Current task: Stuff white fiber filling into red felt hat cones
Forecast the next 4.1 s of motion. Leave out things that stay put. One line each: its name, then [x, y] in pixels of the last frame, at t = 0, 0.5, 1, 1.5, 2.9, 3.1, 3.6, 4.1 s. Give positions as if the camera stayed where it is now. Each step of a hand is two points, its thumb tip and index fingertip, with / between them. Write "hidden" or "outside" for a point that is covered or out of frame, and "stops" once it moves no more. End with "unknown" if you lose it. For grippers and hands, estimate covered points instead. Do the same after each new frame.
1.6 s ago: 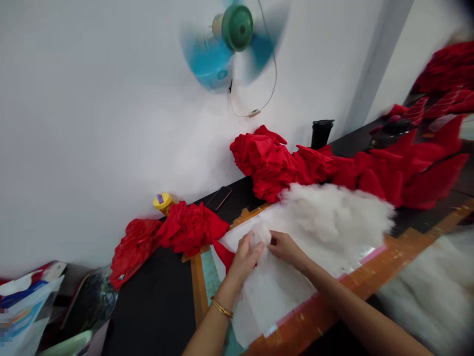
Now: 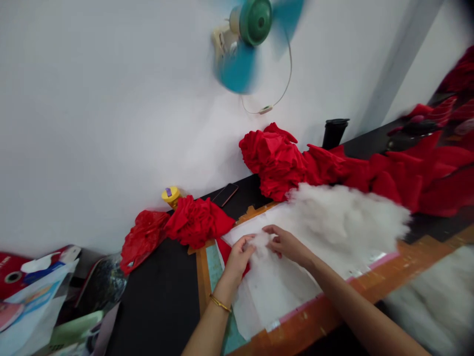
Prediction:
small tuft of white fiber filling: [261, 245] [254, 241] [255, 238] [258, 241] [263, 246] [267, 248] [267, 247] [265, 253]
right hand: [268, 243]/[265, 237] [271, 239]/[268, 230] [271, 239]/[270, 239] [265, 240]/[269, 245] [273, 245]/[278, 249] [277, 246]/[281, 249] [281, 245]/[281, 243] [269, 248]/[266, 248]

